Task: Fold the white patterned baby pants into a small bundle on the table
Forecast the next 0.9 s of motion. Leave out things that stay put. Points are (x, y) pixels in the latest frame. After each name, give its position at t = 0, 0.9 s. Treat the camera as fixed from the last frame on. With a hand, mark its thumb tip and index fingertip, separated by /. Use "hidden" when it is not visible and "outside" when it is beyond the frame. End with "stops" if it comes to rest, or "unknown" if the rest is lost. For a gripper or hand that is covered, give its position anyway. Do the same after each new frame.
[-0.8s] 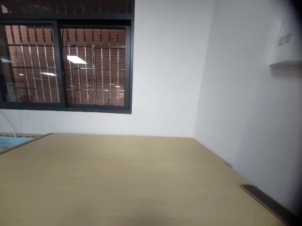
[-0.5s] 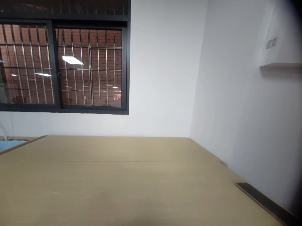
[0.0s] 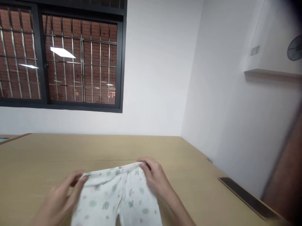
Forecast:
white patterned baby pants: (118, 196) (126, 190)
left hand: (82, 181)/(81, 177) (111, 161)/(111, 164)

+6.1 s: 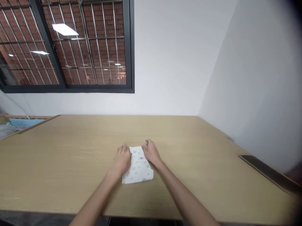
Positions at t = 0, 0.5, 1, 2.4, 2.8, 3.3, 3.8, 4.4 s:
white patterned baby pants: (138, 166) (136, 162) (137, 166) (135, 152) (138, 152) (137, 151) (141, 155) (142, 150)
left hand: (130, 154)/(132, 151) (142, 198)/(140, 183) (132, 192)/(137, 179) (139, 158)/(141, 148) (137, 160)/(131, 147) (130, 157)/(134, 149) (135, 151)/(135, 152) (149, 175)/(151, 164)
right hand: (143, 146)/(143, 141) (127, 181)/(119, 172) (133, 154)/(130, 146) (135, 152)/(132, 146) (141, 152)/(141, 143) (145, 154)/(140, 145) (146, 151)/(148, 138) (140, 153)/(133, 151)

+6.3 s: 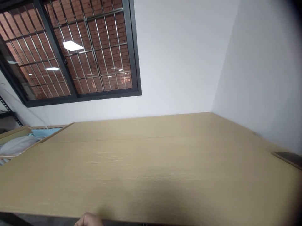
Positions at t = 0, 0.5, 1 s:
white patterned baby pants: hidden (102, 219) (139, 193)

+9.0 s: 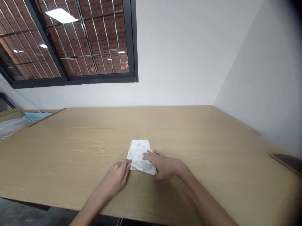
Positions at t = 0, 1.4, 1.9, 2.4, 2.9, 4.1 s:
white patterned baby pants: (141, 157) (141, 145) (140, 147) (142, 145) (145, 149) (146, 148)
left hand: (130, 166)/(132, 164) (143, 158)/(144, 142) (138, 149)/(133, 139) (138, 154)/(138, 141) (141, 148)/(139, 140) (151, 177)/(154, 173)
right hand: (153, 180)/(142, 160) (139, 151)/(139, 140) (144, 152)/(146, 140) (151, 153)/(146, 139) (153, 140)/(156, 134) (142, 156)/(134, 155)

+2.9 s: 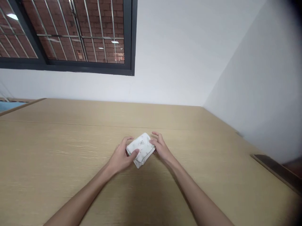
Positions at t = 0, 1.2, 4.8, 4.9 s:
white patterned baby pants: (141, 149) (142, 149) (99, 224) (110, 216)
left hand: (137, 149)/(134, 140) (147, 182)/(150, 177) (50, 171)/(56, 160) (50, 171)/(56, 160)
right hand: (150, 140)/(152, 133) (137, 159)/(129, 157) (149, 185)/(146, 184) (155, 174)/(151, 175)

